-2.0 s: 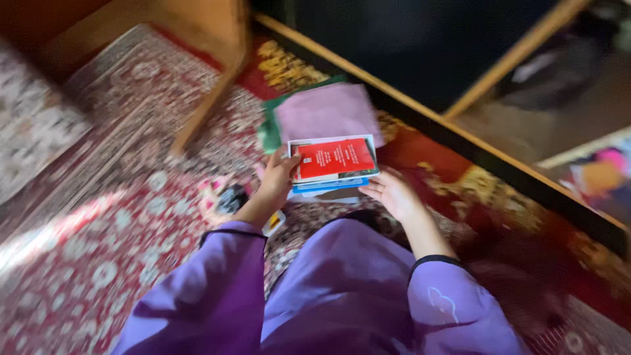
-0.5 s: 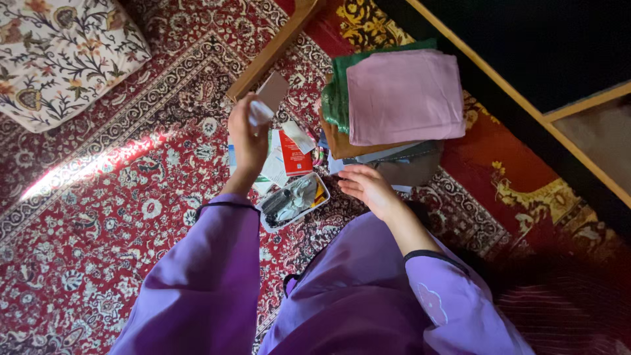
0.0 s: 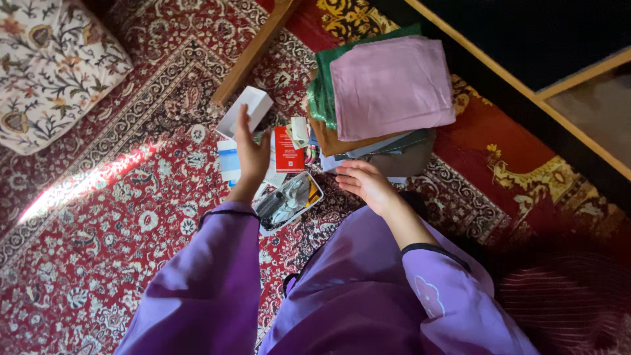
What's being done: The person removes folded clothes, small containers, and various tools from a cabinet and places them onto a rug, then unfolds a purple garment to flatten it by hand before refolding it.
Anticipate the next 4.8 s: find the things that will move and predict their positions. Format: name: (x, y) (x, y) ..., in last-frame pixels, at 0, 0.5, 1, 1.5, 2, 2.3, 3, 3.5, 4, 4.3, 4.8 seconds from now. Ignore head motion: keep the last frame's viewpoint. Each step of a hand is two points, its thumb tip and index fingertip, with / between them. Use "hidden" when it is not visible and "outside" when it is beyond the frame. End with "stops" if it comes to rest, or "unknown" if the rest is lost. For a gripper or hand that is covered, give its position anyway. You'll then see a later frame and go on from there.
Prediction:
bundle of orange and red packets: outside outside outside outside outside (569, 195) (250, 135) (259, 144) stops
left hand: (269, 131)/(242, 104) (392, 159)/(389, 137) (592, 222)/(603, 202) (580, 236)/(568, 221) (564, 227)/(546, 213) (551, 211)/(549, 208) (259, 157)/(233, 156) (379, 176)/(371, 154) (548, 247)/(547, 213) outside outside
right hand: (350, 170)/(344, 165) (431, 179)/(427, 169) (612, 248)/(614, 240) outside outside (551, 236)/(569, 233) (305, 176)/(302, 171) (432, 202)/(432, 198) (565, 276)/(568, 270) outside outside

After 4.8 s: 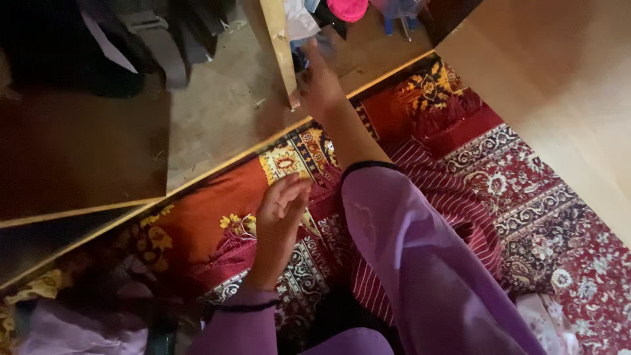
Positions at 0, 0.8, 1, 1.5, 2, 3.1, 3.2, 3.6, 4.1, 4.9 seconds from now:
clear plastic bag with blue end: (304, 25) (364, 37) (361, 38) (326, 67) (312, 140) (310, 259) (314, 246) (352, 207) (376, 190) (350, 220)
left hand: (305, 195)/(297, 175) (289, 244)/(288, 221) (282, 260)/(280, 237) (316, 283)/(304, 243) (308, 281)/(313, 276) outside outside (271, 333)/(281, 295) (276, 234)/(270, 218) (339, 94)/(313, 51)
right hand: (300, 61)/(304, 40) (371, 131)/(363, 134) (368, 141)/(360, 142) (350, 225)/(351, 220) (331, 333)/(336, 326) (299, 311)/(298, 293) (311, 303)/(309, 287) (347, 258)/(351, 234) (338, 191)/(361, 156) unknown

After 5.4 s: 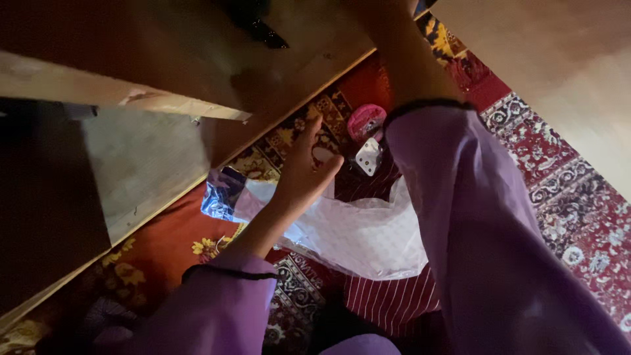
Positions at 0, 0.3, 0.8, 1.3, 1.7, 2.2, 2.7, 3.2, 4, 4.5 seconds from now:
blue-handled pliers: hidden hidden (358, 221) (391, 271) (374, 243) (389, 255) stops
red-handled pliers: hidden hidden (384, 209) (415, 267) (476, 243) (517, 279) (553, 251) (479, 232) stops
left hand: (338, 158)/(315, 115) (324, 165)/(302, 124) (357, 233)/(351, 221) (387, 307)/(384, 276) (372, 277)/(368, 255) (389, 294)/(380, 260) (420, 301)/(419, 271) (356, 259)/(344, 223) (272, 161)/(275, 159) (237, 92)/(234, 104)
right hand: (348, 11)/outside (354, 27)/outside (398, 192)/(388, 191) (418, 260)/(417, 239) (471, 251)/(471, 236) (497, 282)/(495, 277) (563, 282)/(552, 262) (494, 284)/(493, 263) (349, 102)/(343, 97) (375, 256)/(370, 248)

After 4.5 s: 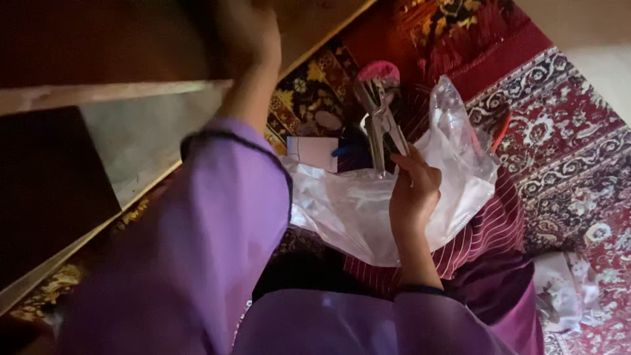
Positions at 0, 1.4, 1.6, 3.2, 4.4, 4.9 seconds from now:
metal stapler: (381, 123) (400, 80) stops
crumpled black cloth: hidden (410, 118) (395, 71) stops
left hand: outside/(262, 14) (351, 121)/(354, 124) (332, 120)/(337, 112) (287, 49)/(285, 45) (427, 188)/(434, 148) outside/(556, 329)
right hand: (400, 168)/(395, 158) (410, 130)/(404, 120) (411, 140)/(418, 125) (341, 16)/outside (430, 184)/(469, 160) outside

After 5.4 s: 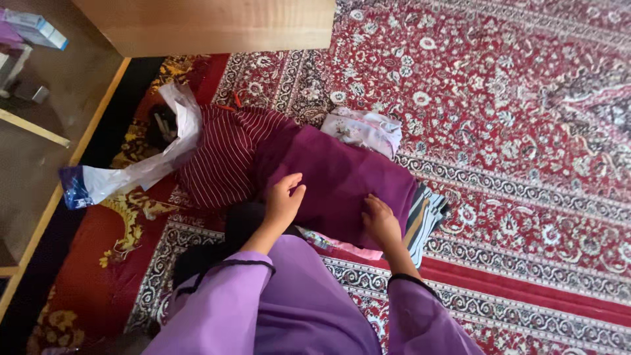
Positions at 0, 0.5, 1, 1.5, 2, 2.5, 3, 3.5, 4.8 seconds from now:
purple garment: (337, 182) (341, 186) (341, 188) (338, 181) (340, 182) (343, 190) (352, 189) (348, 187) (339, 186)
left hand: (302, 187)/(299, 175) (290, 185)/(293, 192) (288, 191)/(273, 203) (285, 196)/(289, 198) (277, 197)/(283, 191) (286, 184)/(286, 179) (296, 210)/(296, 191) (277, 183)/(273, 181) (278, 186)/(278, 181)
right hand: (365, 213)/(368, 198) (399, 220)/(397, 216) (389, 226)/(397, 222) (384, 231)/(379, 232) (387, 210)/(381, 206) (390, 219)/(387, 203) (404, 225)/(407, 224) (396, 213)/(408, 208) (393, 170)/(401, 169)

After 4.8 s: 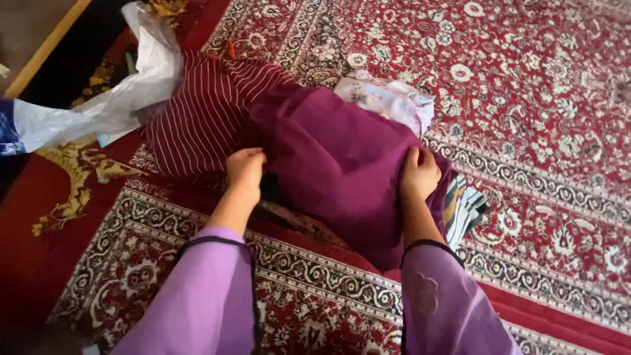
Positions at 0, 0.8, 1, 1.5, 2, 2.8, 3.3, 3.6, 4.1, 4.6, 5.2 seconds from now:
purple garment: (340, 168) (350, 161) (350, 162) (347, 190) (317, 207) (252, 206) (129, 257) (158, 294) (216, 273) (206, 284) (219, 306)
left hand: (262, 154)/(263, 148) (279, 171)/(276, 166) (277, 178)/(269, 173) (245, 181)/(270, 182) (216, 275)/(216, 262) (100, 250)/(91, 239) outside outside (108, 309)/(97, 303) (210, 329)/(212, 323) outside
right hand: (412, 146)/(421, 148) (442, 143)/(443, 149) (432, 151)/(437, 155) (354, 198)/(355, 197) (266, 224)/(259, 214) (348, 222)/(352, 185) (311, 171)/(308, 167) (320, 222)/(311, 216) (345, 278)/(339, 267) (350, 303)/(335, 292) (326, 298)/(333, 287)

